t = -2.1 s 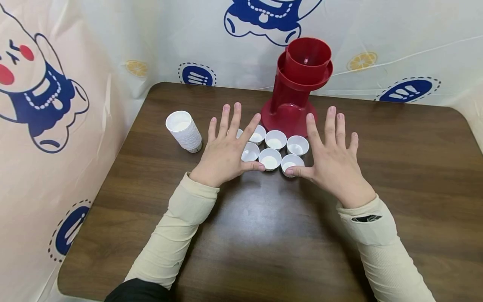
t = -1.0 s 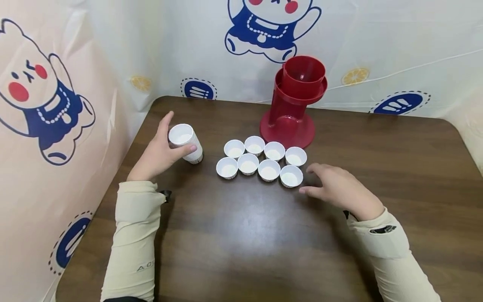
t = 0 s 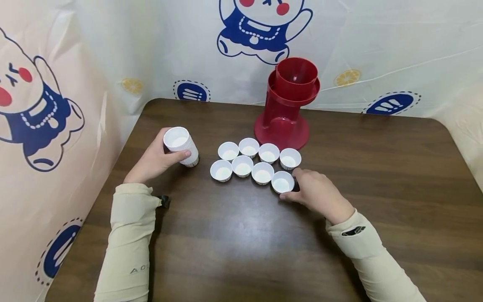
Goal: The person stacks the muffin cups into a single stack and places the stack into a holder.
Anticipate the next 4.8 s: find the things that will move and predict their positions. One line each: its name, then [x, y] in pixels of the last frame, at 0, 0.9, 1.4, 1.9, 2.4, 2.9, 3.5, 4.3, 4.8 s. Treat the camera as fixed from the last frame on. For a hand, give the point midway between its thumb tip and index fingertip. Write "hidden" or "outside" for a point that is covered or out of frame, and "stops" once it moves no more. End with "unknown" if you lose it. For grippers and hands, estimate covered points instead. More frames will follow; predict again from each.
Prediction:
white paper muffin cup: [282, 183] [292, 188] [293, 181] [289, 166] [277, 160] [235, 136] [194, 125] [180, 131] [184, 139]
left hand: [175, 141] [178, 143] [180, 144] stops
right hand: [281, 190] [285, 190] [285, 181] [279, 167] [266, 160] [224, 137] [183, 125] [169, 130] [176, 139]

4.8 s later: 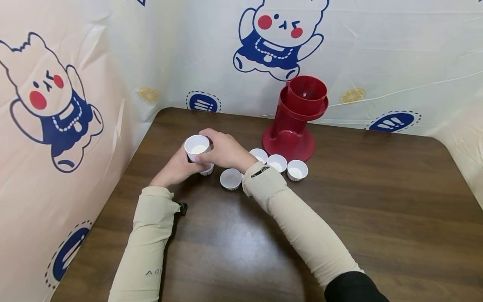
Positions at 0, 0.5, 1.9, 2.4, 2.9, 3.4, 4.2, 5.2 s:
white paper muffin cup: [297, 170] hidden [298, 170] [305, 167] [304, 160] [282, 150] [219, 133] [197, 136]
right hand: [191, 146] [228, 137] [288, 170] [296, 166] [294, 159] [271, 149] [210, 133] [186, 135]

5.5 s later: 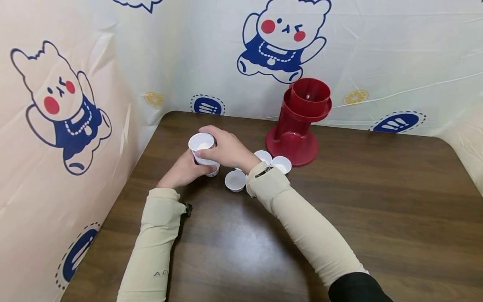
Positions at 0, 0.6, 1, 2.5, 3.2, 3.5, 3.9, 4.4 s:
white paper muffin cup: [276, 185] [276, 185] [276, 185] [278, 193] [285, 191] [280, 179] [257, 157] [226, 138]
right hand: [191, 142] [211, 142] [251, 146] [270, 194] [275, 190] [270, 179] [247, 157] [217, 136]

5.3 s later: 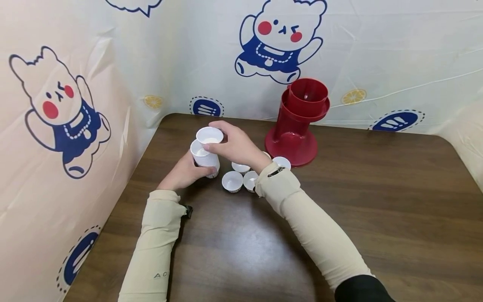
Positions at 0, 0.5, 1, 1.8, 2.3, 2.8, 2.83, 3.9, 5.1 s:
white paper muffin cup: [209, 137] [201, 139] [201, 146] stops
white paper muffin cup: [282, 163] [282, 163] [282, 163] [282, 163] [282, 163] [285, 166] [285, 166] [284, 157] [224, 136]
right hand: [199, 136] [191, 138] [192, 144] [227, 145] [271, 155] [274, 164] [274, 165] [269, 159] [212, 134]

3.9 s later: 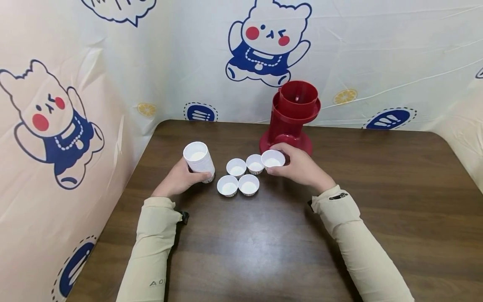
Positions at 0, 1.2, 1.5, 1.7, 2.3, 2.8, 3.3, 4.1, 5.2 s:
white paper muffin cup: [273, 159] [214, 141] [208, 141] [204, 141] [192, 144] [194, 150] stops
right hand: [262, 161] [203, 139] [198, 141] [194, 140] [181, 143] [184, 150] [198, 153] [254, 157] [249, 164]

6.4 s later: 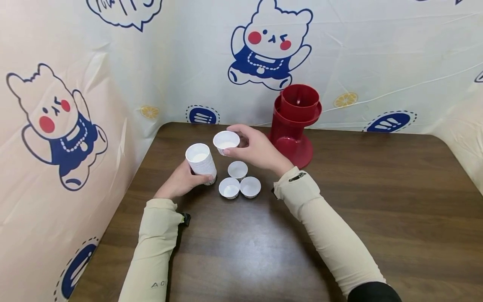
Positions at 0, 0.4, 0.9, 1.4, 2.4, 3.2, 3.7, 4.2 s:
white paper muffin cup: [226, 141] [211, 142] [205, 142] [195, 145] [197, 153] stops
right hand: [218, 141] [203, 141] [196, 142] [187, 145] [196, 154] [239, 168] [246, 185] [244, 189]

